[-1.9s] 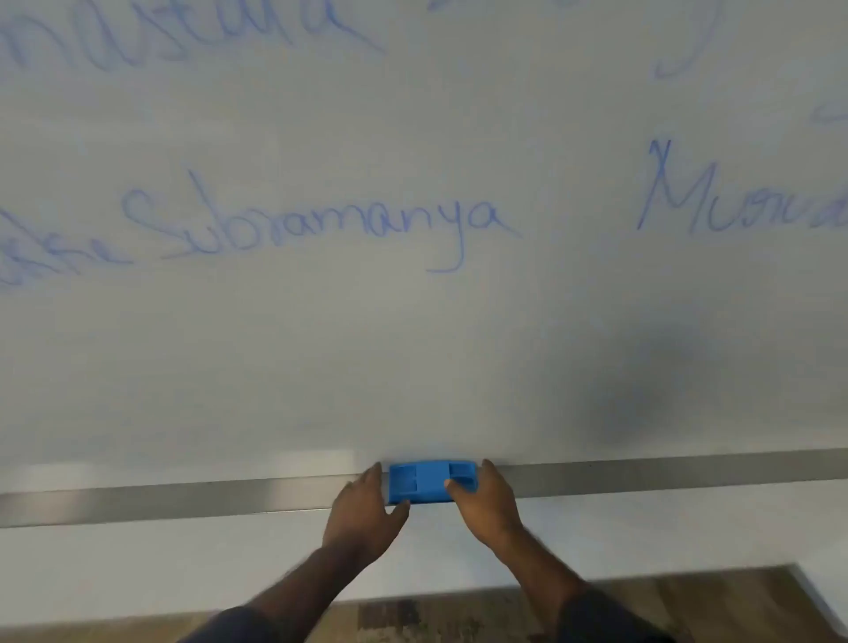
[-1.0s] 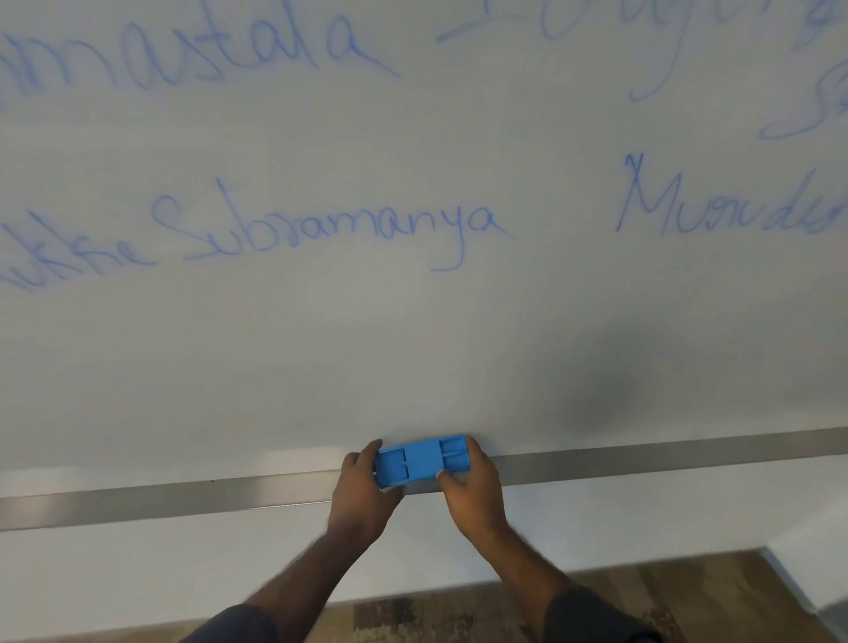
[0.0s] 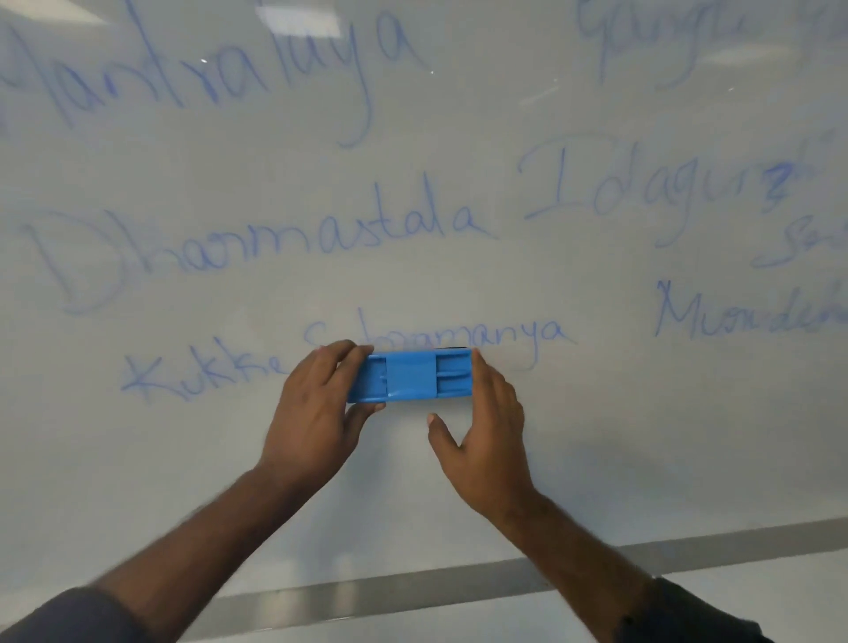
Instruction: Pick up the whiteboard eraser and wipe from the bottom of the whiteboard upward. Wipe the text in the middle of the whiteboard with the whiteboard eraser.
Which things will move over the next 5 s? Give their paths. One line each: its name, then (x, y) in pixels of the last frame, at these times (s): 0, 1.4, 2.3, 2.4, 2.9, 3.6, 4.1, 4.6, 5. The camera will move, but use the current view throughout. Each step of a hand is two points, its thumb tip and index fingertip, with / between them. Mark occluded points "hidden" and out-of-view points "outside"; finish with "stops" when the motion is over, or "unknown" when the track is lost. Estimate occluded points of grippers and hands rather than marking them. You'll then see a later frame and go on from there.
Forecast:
blue whiteboard eraser: (411, 375) outside outside outside outside outside outside (13, 111) outside
left hand: (375, 400)/(361, 352) (288, 25)/outside outside outside outside outside outside outside outside
right hand: (433, 412)/(476, 355) (338, 6)/outside outside outside outside outside outside (42, 141)/outside outside

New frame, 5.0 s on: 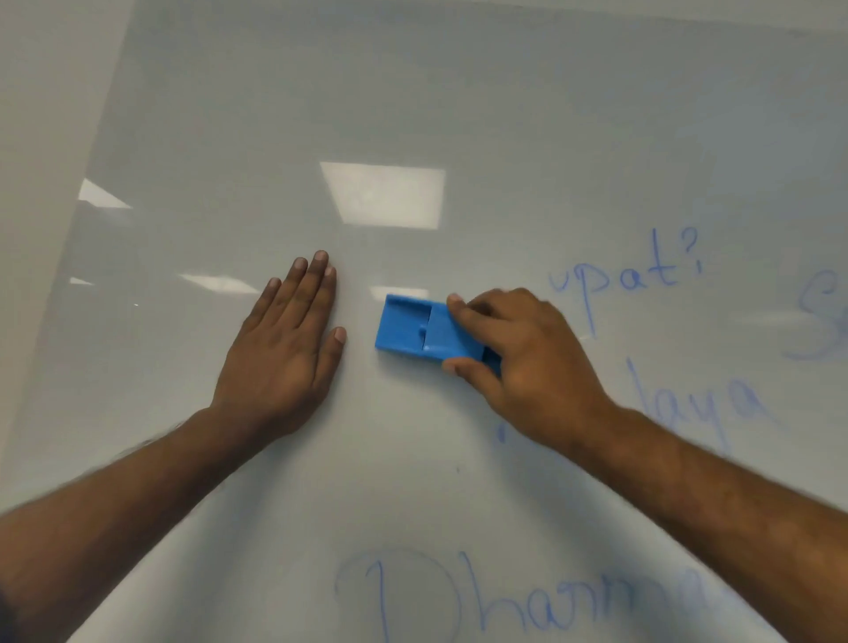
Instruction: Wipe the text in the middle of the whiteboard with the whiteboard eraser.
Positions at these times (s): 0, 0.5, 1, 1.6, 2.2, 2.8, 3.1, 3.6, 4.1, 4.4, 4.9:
blue whiteboard eraser: (453, 333) (492, 393) (421, 471) (565, 355) (634, 316) (646, 238) (650, 249) (739, 250) (725, 324) (700, 323) (778, 402)
left hand: (336, 327)/(325, 267) (340, 328)/(325, 269) (343, 328)/(325, 269) (435, 322)/(419, 260) (505, 325)/(480, 261) (502, 328)/(480, 266) (501, 330)/(480, 267) (499, 331)/(478, 269) (499, 334)/(475, 272) (501, 337)/(475, 275) (503, 346)/(476, 283)
right hand: (448, 364)/(453, 302) (494, 420)/(492, 359) (423, 503)/(417, 432) (566, 386)/(565, 326) (638, 342)/(631, 289) (646, 263)/(672, 209) (650, 277)/(682, 222) (729, 265)/(774, 230) (741, 355)/(750, 296) (716, 357)/(724, 296) (804, 438)/(791, 370)

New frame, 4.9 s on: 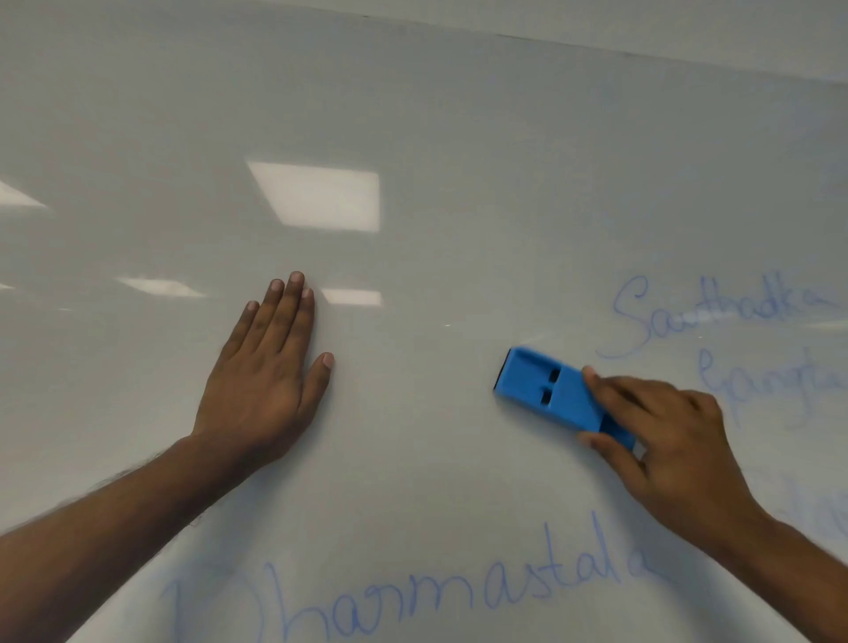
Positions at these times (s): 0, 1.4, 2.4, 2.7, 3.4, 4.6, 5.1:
blue whiteboard eraser: (574, 399) (337, 441) (254, 491) outside outside (508, 583) (556, 465)
left hand: (325, 352)/(302, 289) (153, 468)/(148, 395) (107, 500)/(108, 429) (104, 505)/(105, 431) (121, 523)/(108, 449) (349, 493)/(327, 423) (346, 493)/(323, 423)
right hand: (590, 432)/(587, 369) (336, 478)/(360, 406) (260, 521)/(278, 452) outside outside (526, 611)/(518, 544) (564, 498)/(578, 437)

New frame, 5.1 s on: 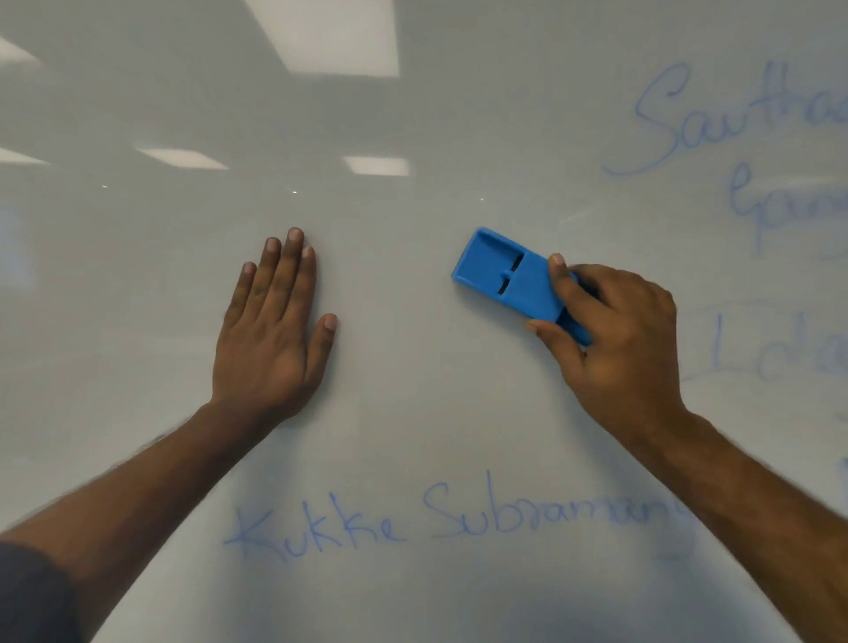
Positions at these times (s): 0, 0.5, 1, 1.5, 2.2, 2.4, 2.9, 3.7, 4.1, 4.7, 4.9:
blue whiteboard eraser: (533, 286) (539, 381) (580, 455) (533, 424) (367, 427) (319, 402) (248, 479) (278, 541) (357, 436) (416, 499) (425, 472)
left hand: (324, 310)/(298, 244) (322, 312)/(294, 246) (322, 316)/(297, 251) (324, 318)/(298, 253) (170, 429)/(144, 365) (174, 438)/(142, 378) (164, 470)/(148, 415) (169, 471)/(151, 416) (167, 472)/(146, 417) (224, 478)/(203, 417) (295, 451)/(278, 390)
right hand: (537, 317)/(560, 258) (552, 410)/(569, 359) (576, 489)/(610, 439) (530, 460)/(567, 400) (369, 454)/(384, 392) (328, 427)/(336, 366) (250, 504)/(263, 452) (289, 561)/(290, 511) (362, 461)/(373, 409) (427, 518)/(428, 467) (432, 498)/(443, 440)

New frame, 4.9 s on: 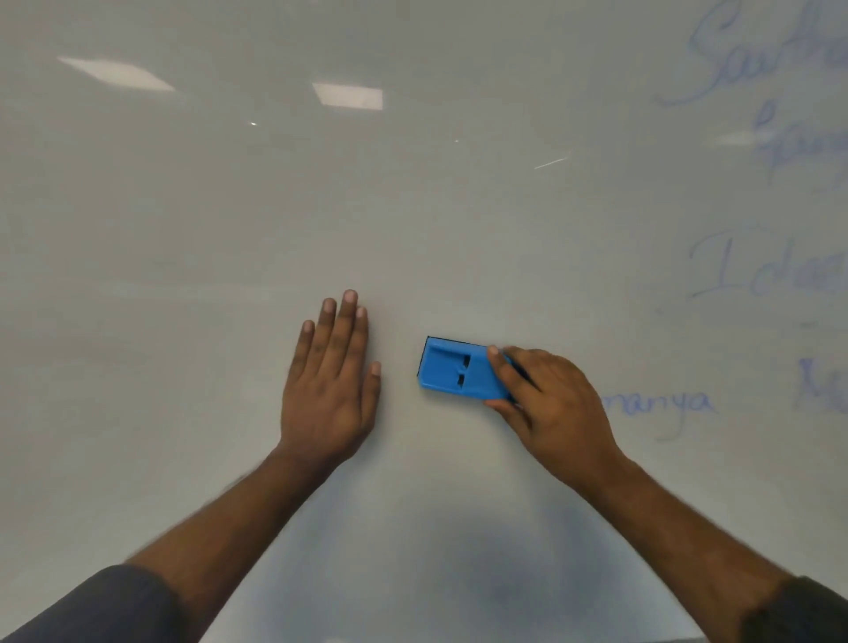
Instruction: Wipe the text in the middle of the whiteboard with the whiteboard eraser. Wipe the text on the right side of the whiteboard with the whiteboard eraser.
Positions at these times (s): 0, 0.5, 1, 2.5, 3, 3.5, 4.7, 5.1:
blue whiteboard eraser: (485, 373) (632, 389) (527, 441) (619, 384) (725, 393) (676, 350) outside outside
left hand: (368, 358)/(351, 302) (428, 371)/(416, 320) (423, 370)/(413, 321) (488, 365)/(471, 313) (487, 366)/(468, 315) (535, 357)/(520, 300) (650, 107)/(633, 24) (657, 133)/(635, 32)
right hand: (492, 393)/(501, 346) (615, 402)/(668, 375) (524, 458)/(544, 414) (592, 395)/(650, 372) (699, 399)/(771, 388) (661, 368)/(710, 322) outside outside

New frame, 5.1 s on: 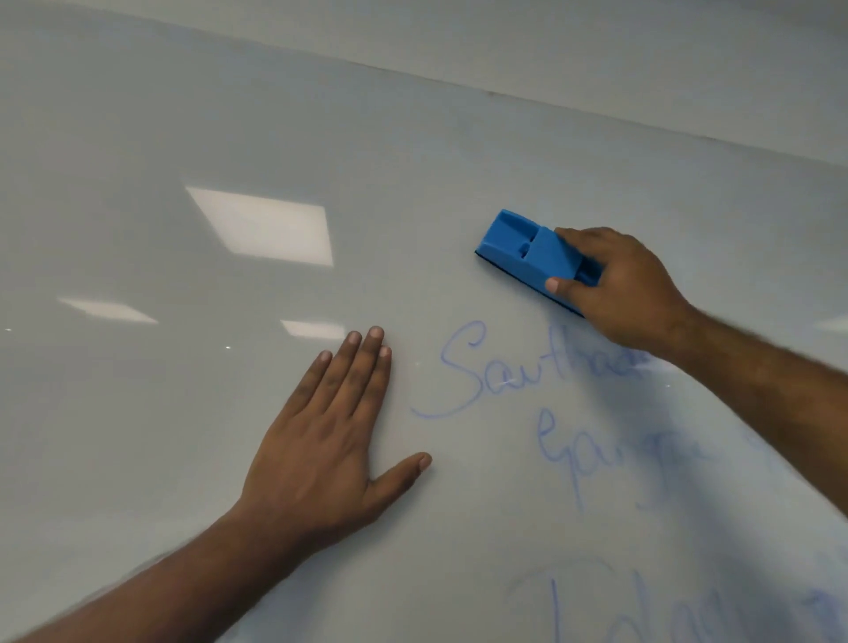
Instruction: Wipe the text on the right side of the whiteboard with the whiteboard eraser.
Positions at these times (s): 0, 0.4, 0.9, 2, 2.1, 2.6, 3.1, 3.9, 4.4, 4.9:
blue whiteboard eraser: (549, 262) (548, 254) (544, 255) (483, 345) (475, 388) (587, 300) (615, 337) (722, 367) (686, 423) (640, 341)
left hand: (418, 447)/(381, 348) (445, 454)/(383, 345) (442, 452)/(387, 345) (446, 469)/(373, 345) (448, 473)/(372, 346) (446, 470)/(374, 349) (504, 436)/(442, 321) (489, 405)/(471, 339) (473, 411)/(462, 348) (473, 429)/(458, 364)
right hand: (547, 279)/(559, 227) (552, 271)/(564, 217) (540, 256)/(559, 219) (486, 366)/(480, 308) (479, 407)/(465, 347) (588, 311)/(598, 266) (623, 354)/(614, 304) (740, 385)/(720, 335) (702, 446)/(680, 389) (647, 359)/(655, 310)

